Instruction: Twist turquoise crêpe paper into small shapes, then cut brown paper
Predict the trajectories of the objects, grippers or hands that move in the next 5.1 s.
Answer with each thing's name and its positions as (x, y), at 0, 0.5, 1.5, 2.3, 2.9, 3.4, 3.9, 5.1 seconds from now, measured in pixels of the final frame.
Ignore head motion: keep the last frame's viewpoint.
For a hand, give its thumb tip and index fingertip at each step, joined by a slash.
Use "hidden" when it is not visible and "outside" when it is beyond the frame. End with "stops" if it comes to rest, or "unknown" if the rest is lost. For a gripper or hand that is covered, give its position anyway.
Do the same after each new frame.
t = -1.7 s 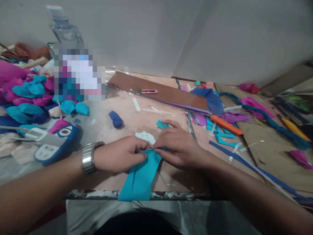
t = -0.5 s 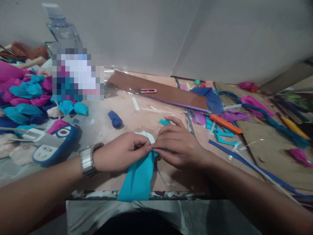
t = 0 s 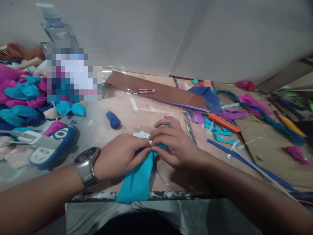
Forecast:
turquoise crêpe paper strip: (141, 171) (140, 172) (142, 173) (144, 174) (145, 173) (143, 171) (143, 172) (105, 187)
left hand: (151, 150)/(144, 157) (154, 151)/(144, 159) (154, 156)/(145, 162) (155, 154)/(147, 162) (152, 155)/(146, 162) (134, 165)/(145, 164) (135, 163)/(150, 154) (100, 181)/(116, 162)
right hand: (153, 148)/(152, 147) (156, 150)/(154, 151) (155, 151)/(155, 152) (156, 152)/(153, 154) (158, 148)/(157, 150) (161, 143)/(161, 145) (167, 130)/(167, 132) (155, 141)/(154, 142)

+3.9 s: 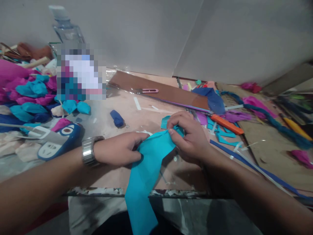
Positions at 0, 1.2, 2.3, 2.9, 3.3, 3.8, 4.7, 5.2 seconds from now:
turquoise crêpe paper strip: (146, 169) (109, 182) (126, 174) (129, 174) (129, 174) (131, 174) (134, 176) (133, 173)
left hand: (138, 160)/(153, 153) (105, 176)/(120, 159) (151, 151)/(140, 157) (149, 149)/(140, 157) (141, 151)/(148, 155) (149, 150)/(142, 158) (144, 152)/(136, 159) (139, 147)/(130, 155)
right hand: (170, 130)/(170, 131) (158, 140)/(157, 141) (150, 145)/(150, 145) (151, 146)/(150, 146) (151, 145)/(149, 146) (151, 146)/(149, 146) (149, 149)/(150, 151) (154, 143)/(154, 145)

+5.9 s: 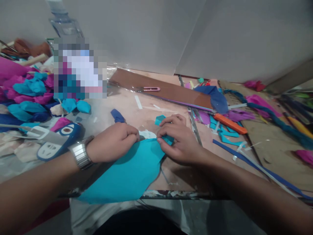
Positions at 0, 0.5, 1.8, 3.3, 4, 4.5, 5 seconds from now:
turquoise crêpe paper strip: (131, 171) (130, 175) (134, 174) (135, 176) (135, 176) (140, 163) (142, 160)
left hand: (136, 137)/(134, 147) (146, 147)/(146, 154) (153, 145)/(141, 153) (154, 147)/(145, 153) (154, 150)/(148, 155) (153, 138)/(147, 145) (152, 136)/(144, 143)
right hand: (159, 138)/(159, 141) (153, 146)/(151, 145) (154, 143)/(152, 144) (156, 146)/(152, 147) (156, 145)/(155, 146) (167, 127)/(174, 105) (165, 135)/(156, 133)

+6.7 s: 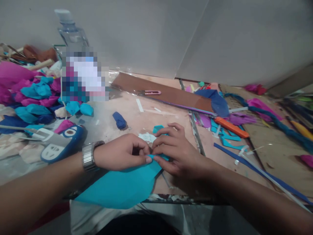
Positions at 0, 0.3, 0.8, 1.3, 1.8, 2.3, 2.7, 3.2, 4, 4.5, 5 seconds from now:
turquoise crêpe paper strip: (131, 181) (131, 180) (135, 181) (137, 179) (135, 178) (135, 180) (135, 179) (138, 173) (134, 177) (135, 178) (135, 175)
left hand: (154, 160)/(143, 164) (153, 154)/(148, 160) (153, 155)/(149, 160) (150, 160)/(136, 162) (147, 165)/(135, 165) (151, 161)/(139, 166) (144, 157)/(133, 164) (138, 154)/(127, 159) (151, 156)/(143, 162) (152, 155)/(145, 162) (151, 148)/(146, 158)
right hand: (155, 156)/(154, 157) (156, 152)/(154, 152) (158, 151)/(156, 153) (159, 149)/(157, 151) (154, 154)/(155, 156) (153, 155)/(155, 157) (156, 153)/(159, 157) (164, 144)/(165, 149) (156, 150)/(153, 152) stops

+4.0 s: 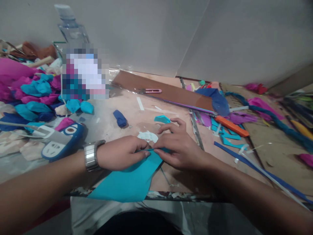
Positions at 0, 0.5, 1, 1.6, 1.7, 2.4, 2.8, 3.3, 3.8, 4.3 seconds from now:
left hand: (152, 154)/(144, 160) (153, 153)/(146, 160) (152, 146)/(146, 156) (154, 148)/(147, 154) (153, 148)/(145, 154) (151, 149)/(147, 152) (151, 150)/(148, 151) (152, 151)/(148, 152) (152, 151)/(147, 156) (150, 152)/(146, 157)

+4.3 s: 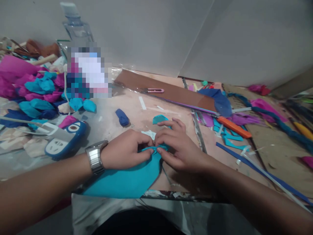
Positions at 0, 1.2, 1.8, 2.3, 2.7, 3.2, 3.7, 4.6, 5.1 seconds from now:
turquoise crêpe paper strip: (137, 176) (140, 174) (140, 174) (140, 177) (131, 174) (134, 174) (127, 175) (126, 175) (126, 177)
left hand: (152, 151)/(148, 156) (155, 154)/(146, 160) (153, 155)/(147, 161) (153, 151)/(149, 157) (147, 145)/(137, 152) (154, 151)/(146, 158) (150, 152)/(154, 159) (157, 148)/(149, 152) (155, 148)/(148, 153)
right hand: (159, 149)/(158, 149) (159, 150)/(158, 151) (160, 147)/(156, 147) (159, 149)/(159, 149) (165, 142)/(166, 144) (160, 145)/(160, 145) (160, 146)/(157, 147) stops

